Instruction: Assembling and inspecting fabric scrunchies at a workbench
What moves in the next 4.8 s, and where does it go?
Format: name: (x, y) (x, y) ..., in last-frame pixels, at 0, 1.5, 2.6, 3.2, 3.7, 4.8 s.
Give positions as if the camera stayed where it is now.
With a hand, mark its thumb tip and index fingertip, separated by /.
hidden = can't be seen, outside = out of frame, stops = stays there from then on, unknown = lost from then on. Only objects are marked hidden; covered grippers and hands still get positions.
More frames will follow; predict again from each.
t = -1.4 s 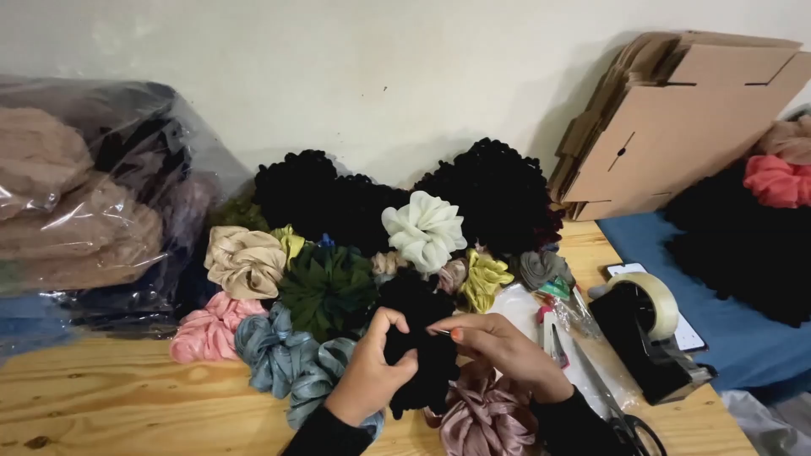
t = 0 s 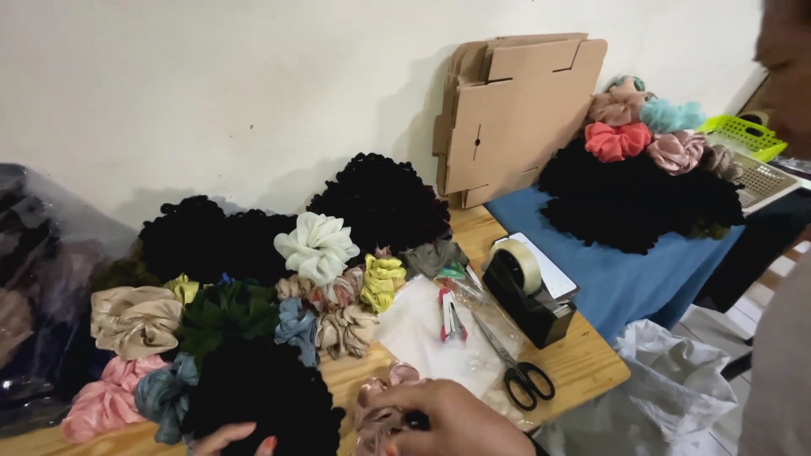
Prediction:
black ruffled scrunchie: (264, 403) (328, 413) (331, 410) (334, 404) (330, 403) (327, 403)
dusty pink satin scrunchie: (388, 408) (412, 351) stops
left hand: (272, 435)/(260, 427) (351, 439)/(337, 432) (345, 436)/(313, 402) (341, 430)/(308, 397) (331, 429)/(293, 399) (280, 412)/(271, 390)
right hand: (392, 442)/(360, 401) (383, 423)/(365, 423) (382, 420)/(360, 419) (387, 418)/(365, 416) (397, 413)/(374, 416) (396, 414)/(372, 418)

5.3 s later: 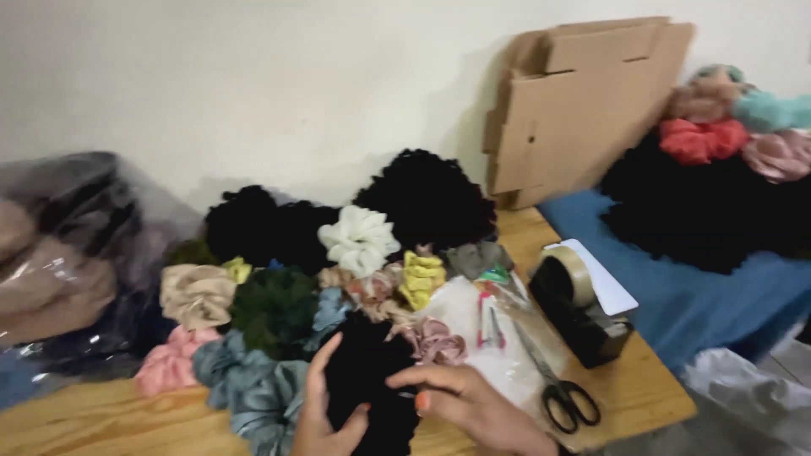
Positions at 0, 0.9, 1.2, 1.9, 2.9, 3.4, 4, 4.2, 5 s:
black ruffled scrunchie: (371, 384) (316, 355) (309, 355) (312, 355) (300, 352) (314, 353) (316, 360) stops
thin metal needle: (407, 394) (329, 375) (321, 351) (322, 357) (312, 358) (326, 358) (329, 361) stops
dusty pink satin scrunchie: (435, 347) (394, 404) stops
left hand: (366, 403)/(340, 337) (306, 347)/(304, 332) (319, 367)/(298, 345) (319, 375)/(305, 360) (316, 380)/(300, 369) (323, 378)/(308, 359) (319, 369)/(307, 389) (331, 381)/(317, 385) (338, 379)/(314, 378)
right hand: (414, 397)/(391, 386) (338, 371)/(327, 353) (327, 346)/(314, 349) (330, 354)/(319, 360) (319, 350)/(309, 356) (330, 353)/(321, 360) (334, 351)/(323, 361) (334, 348)/(329, 357) (337, 358)/(333, 362)

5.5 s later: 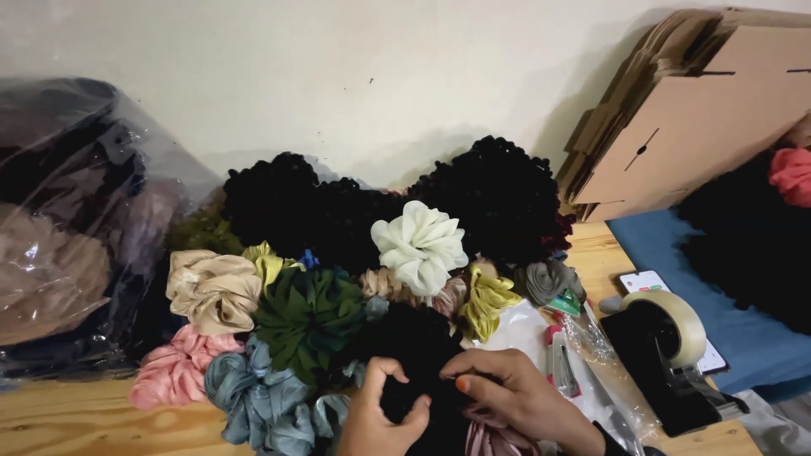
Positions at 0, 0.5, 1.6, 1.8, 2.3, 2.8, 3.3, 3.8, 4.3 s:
thin metal needle: (450, 379) (440, 399) (446, 405) (441, 411) (435, 420) (439, 391) (451, 393) (448, 382) (449, 390)
left hand: (427, 396)/(404, 386) (413, 379)/(393, 395) (420, 403)/(393, 377) (405, 370)/(389, 376) (414, 375)/(375, 352) (413, 382)/(401, 352) (424, 400)/(391, 349) (430, 406)/(409, 341) (422, 399)/(407, 375)
right hand: (458, 377)/(445, 380) (451, 394)/(426, 388) (456, 404)/(436, 397) (448, 407)/(425, 386) (442, 415)/(420, 393) (448, 391)/(429, 386) (461, 389)/(434, 384) stops

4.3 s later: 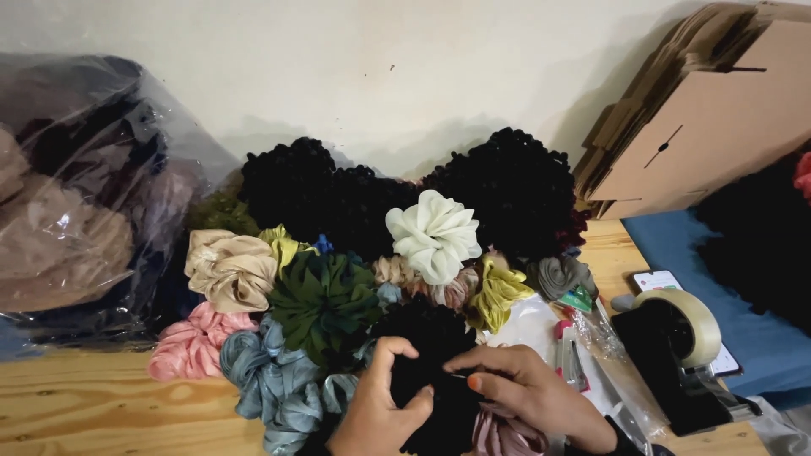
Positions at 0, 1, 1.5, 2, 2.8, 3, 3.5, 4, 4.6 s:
thin metal needle: (459, 376) (472, 385) (453, 397) (473, 371) (460, 387) (456, 397) (457, 381) (467, 367) (443, 405)
left hand: (430, 384)/(416, 360) (423, 383)/(400, 371) (425, 391)/(409, 325) (431, 407)/(439, 384) (424, 380)/(420, 394) (425, 367)/(404, 376) (440, 391)/(428, 399) (427, 377)/(416, 371) (429, 369)/(408, 333)
right hand: (468, 371)/(445, 369) (483, 382)/(461, 385) (461, 394)/(434, 373) (483, 365)/(456, 362) (467, 384)/(441, 371) (463, 392)/(436, 380) (465, 382)/(449, 383) (477, 364)/(453, 346) (454, 403)/(431, 389)

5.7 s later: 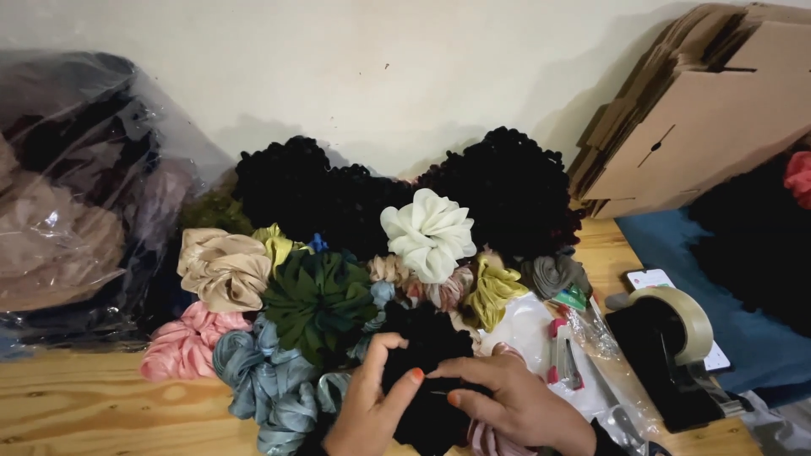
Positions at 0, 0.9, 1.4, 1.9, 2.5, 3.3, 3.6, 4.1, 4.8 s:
thin metal needle: (440, 393) (444, 377) (460, 380) (467, 364) (455, 373) (452, 377) (449, 373) (447, 372) (464, 368)
left hand: (417, 363)/(412, 344) (418, 368)/(404, 358) (414, 372)/(408, 333) (427, 395)/(432, 375) (431, 393)/(431, 375) (428, 376)/(423, 358) (430, 378)/(424, 353) (433, 380)/(427, 358) (429, 379)/(418, 349)
right hand: (447, 389)/(424, 377) (452, 377)/(430, 372) (468, 374)/(441, 371) (477, 360)/(453, 352) (467, 373)/(450, 364) (461, 373)/(438, 366) (460, 371)/(437, 364) (457, 372)/(437, 368) (472, 364)/(447, 352)

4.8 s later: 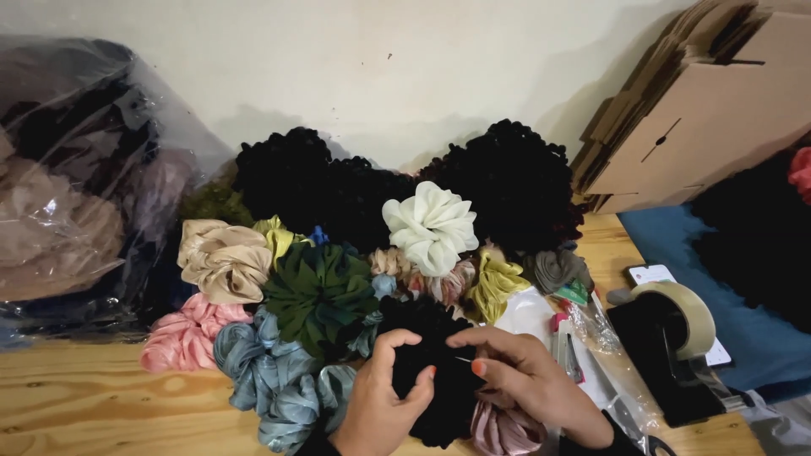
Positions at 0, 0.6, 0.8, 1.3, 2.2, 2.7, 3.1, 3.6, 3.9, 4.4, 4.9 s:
black ruffled scrunchie: (428, 367) (428, 367) (429, 368) (432, 368) (431, 365) (433, 366) (433, 365) (424, 348) stops
thin metal needle: (464, 360) (452, 371) (451, 379) (453, 400) (475, 361) (470, 369) (458, 362) (461, 364) (453, 382) (461, 363) (475, 370)
left hand: (429, 371)/(418, 342) (430, 373)/(425, 337) (428, 373)/(422, 337) (430, 371)/(404, 377) (423, 374)/(400, 354) (414, 382)/(419, 362) (421, 389)/(423, 370) (425, 393)/(420, 376) (422, 364)/(423, 370) (420, 374)/(396, 376) (416, 379)/(418, 363)
right hand: (472, 356)/(448, 344) (463, 368)/(446, 347) (462, 377)/(443, 351) (462, 395)/(435, 374) (484, 358)/(459, 351) (481, 364)/(452, 353) (467, 359)/(448, 359) (472, 362)/(449, 342) (461, 377)/(436, 360) (471, 363)/(450, 361) (484, 364)/(453, 354)

